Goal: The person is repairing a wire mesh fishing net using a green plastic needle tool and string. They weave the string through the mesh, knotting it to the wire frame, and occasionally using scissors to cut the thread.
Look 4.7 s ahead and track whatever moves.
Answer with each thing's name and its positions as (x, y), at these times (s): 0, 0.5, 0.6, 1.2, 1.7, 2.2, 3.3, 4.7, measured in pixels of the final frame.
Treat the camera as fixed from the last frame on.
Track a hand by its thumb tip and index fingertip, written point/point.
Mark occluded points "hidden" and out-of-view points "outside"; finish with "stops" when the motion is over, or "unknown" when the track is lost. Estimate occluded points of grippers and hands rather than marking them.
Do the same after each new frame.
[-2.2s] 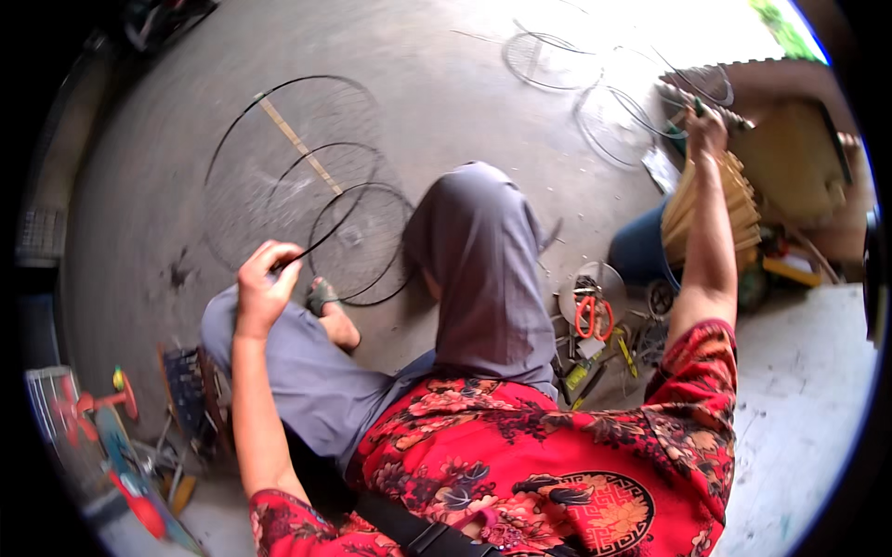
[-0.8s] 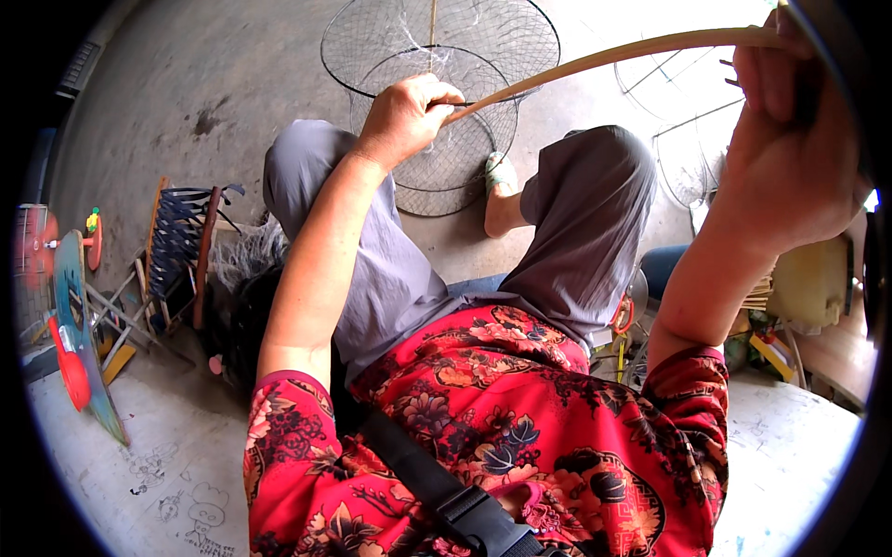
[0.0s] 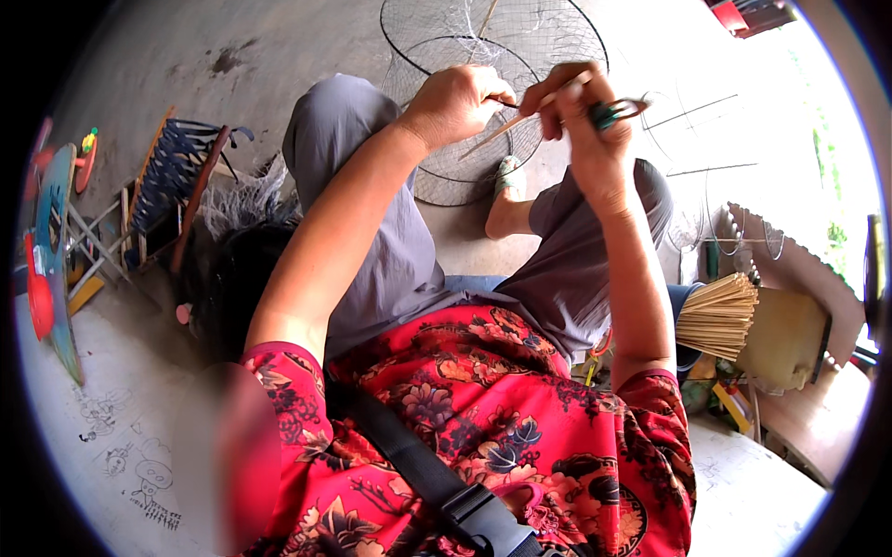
black hooped mesh fishing net: (488, 63) (493, 72) (495, 73) (477, 50) (479, 41) (496, 80) (523, 90) (469, 91)
flat bamboo stick: (524, 116) (547, 77) (550, 75) (554, 85) (571, 85) (501, 95) (379, 205) (420, 168)
netting needle wound with green string: (616, 111) outside outside (635, 68) (525, 205) (485, 196) (464, 202) (453, 194)
left hand: (499, 103)/(508, 101) (506, 104)/(515, 99) (506, 105)/(515, 101) (535, 124)/(537, 114) (541, 118)/(537, 110) (502, 129)/(508, 118) (478, 190)/(481, 178) (445, 177)/(446, 172)
right hand: (564, 77)/(543, 86) outside outside (608, 31)/(588, 22) (516, 180)/(507, 186) (473, 181)/(456, 187) (459, 183)/(442, 180) (448, 173)/(437, 172)

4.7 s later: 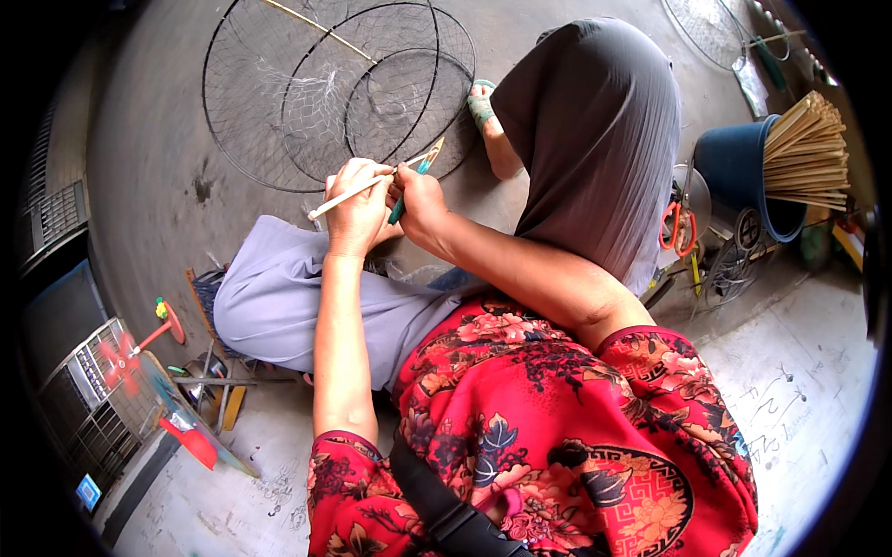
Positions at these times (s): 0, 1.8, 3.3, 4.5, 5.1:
black hooped mesh fishing net: (341, 91) (317, 80) (298, 91) (309, 93) (309, 82)
flat bamboo stick: (365, 185) (399, 163) (377, 177) (389, 181) (389, 175)
netting needle wound with green string: (418, 175) (433, 154) (431, 110) (510, 144) (391, 217)
left hand: (389, 179)/(387, 172) (368, 147)/(363, 147) (371, 159)/(365, 144) (378, 162)/(372, 155) (355, 170)/(344, 164)
right hand: (400, 161)/(387, 171) (387, 167)/(395, 155) (379, 140)/(384, 155) (472, 134)/(449, 87) (397, 208)/(349, 167)

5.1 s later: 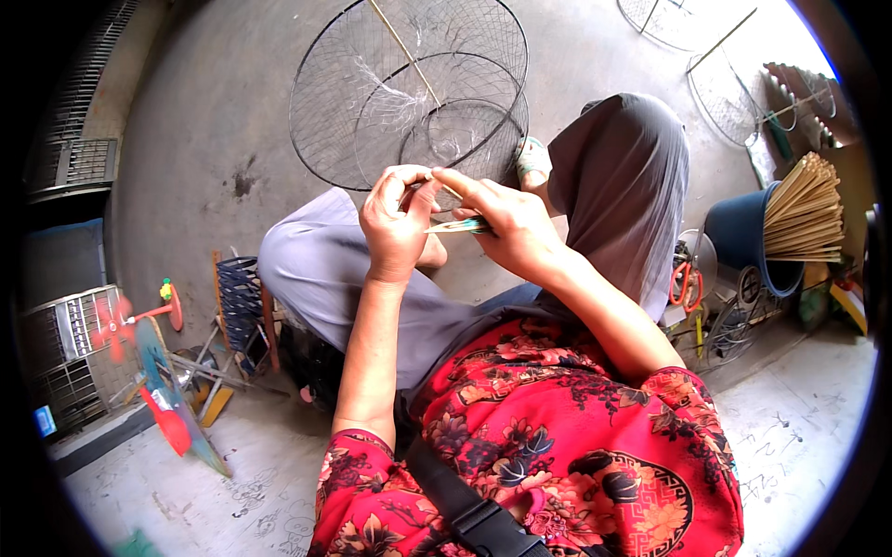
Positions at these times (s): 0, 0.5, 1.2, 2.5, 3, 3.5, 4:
netting needle wound with green string: (463, 226) (619, 248) (519, 216) (426, 125) (393, 330) (541, 136) (526, 150)
left hand: (433, 183)/(427, 175) (420, 171)/(413, 163) (433, 172)/(427, 163) (443, 173)/(436, 153) (442, 163)/(437, 148) stops
right hand: (466, 221)/(440, 173) (624, 268)/(611, 251) (526, 255)/(543, 245) (475, 177)/(494, 160) (430, 319)/(416, 295) (533, 128)/(521, 122) (503, 152)/(498, 157)

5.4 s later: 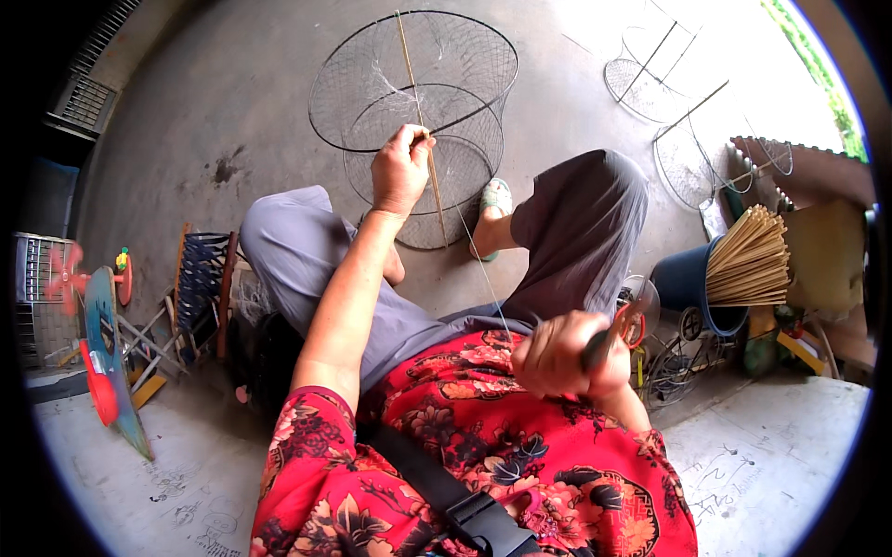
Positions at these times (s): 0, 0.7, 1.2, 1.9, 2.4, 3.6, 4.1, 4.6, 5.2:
netting needle wound with green string: (608, 338) (444, 198) (408, 155) (319, 243) (445, 221) (441, 187) (351, 153) (498, 144) (569, 249)
left hand: (432, 139)/(423, 136) (412, 175)/(407, 154) (422, 178)/(418, 155) (430, 175)/(419, 152) (426, 169)/(425, 158) (413, 164)/(414, 152) (419, 169)/(414, 145) (425, 169)/(423, 159) (422, 150)/(420, 142)
right hand: (610, 361)/(581, 382) (456, 220)/(471, 213) (442, 173)/(450, 174) (363, 233)/(344, 211) (452, 217)/(441, 193) (459, 207)/(470, 201) (384, 176)/(388, 161) (466, 161)/(467, 152) (549, 250)/(550, 244)

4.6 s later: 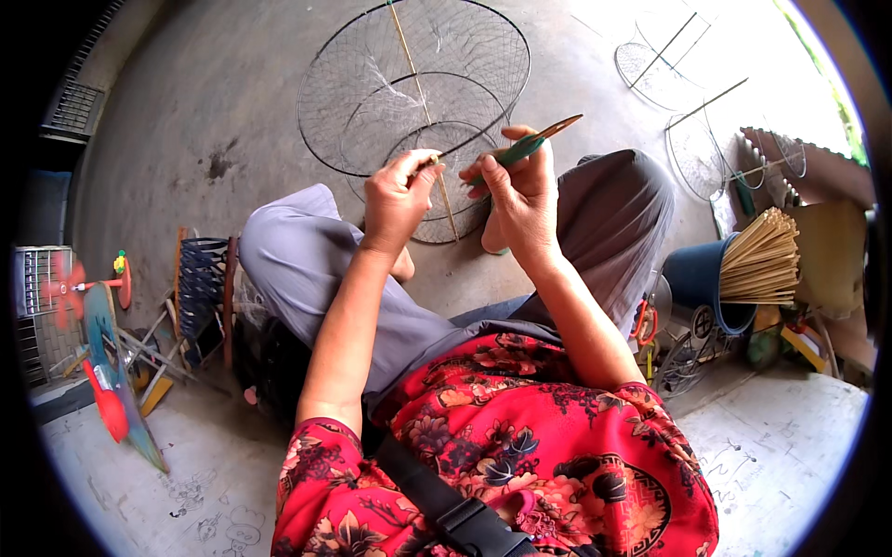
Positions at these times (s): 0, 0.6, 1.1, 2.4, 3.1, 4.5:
netting needle wound with green string: (525, 146) (600, 265) (462, 191) (477, 206) (473, 214) (475, 187)
left hand: (441, 168)/(439, 157) (437, 147)/(434, 138) (435, 167)/(432, 152) (416, 142)/(411, 143) (422, 160)/(423, 154) (423, 175)/(435, 155)
right hand: (490, 165)/(491, 154) (581, 266)/(581, 258) (478, 215)/(493, 208) (468, 215)/(476, 198) (473, 246)/(486, 249) (485, 202)/(493, 191)

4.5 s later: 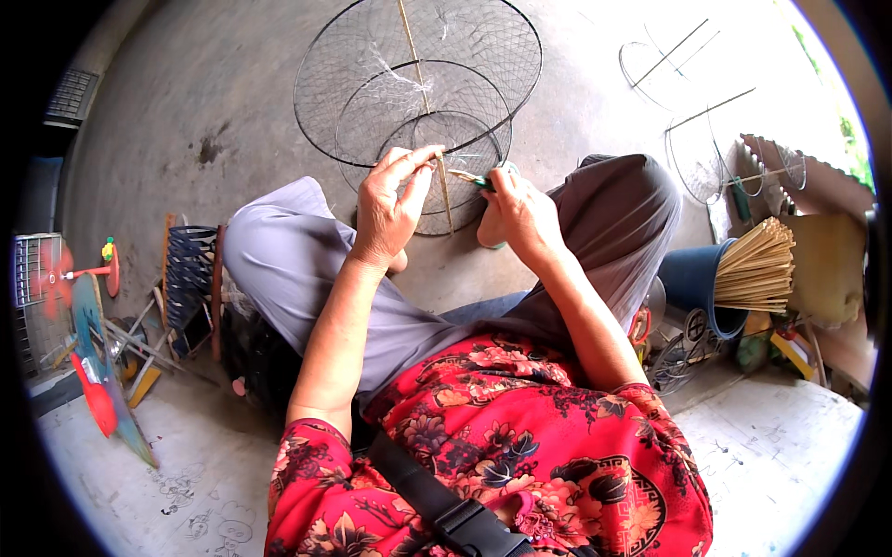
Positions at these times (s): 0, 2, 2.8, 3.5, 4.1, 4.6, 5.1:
netting needle wound with green string: (477, 181) (472, 194) (530, 292) (442, 133) (531, 155) (517, 165) (570, 214)
left hand: (426, 167)/(439, 147) (436, 179)/(445, 142) (438, 144)/(436, 138) (435, 171)/(435, 154) (442, 184)/(443, 150) (442, 161)/(438, 151) (454, 193)/(444, 142)
right hand: (486, 197)/(495, 186) (463, 190)/(481, 188) (518, 295)/(527, 292) (454, 186)/(456, 186) (533, 134)/(521, 140) (510, 150)/(496, 147) (524, 256)/(520, 238)

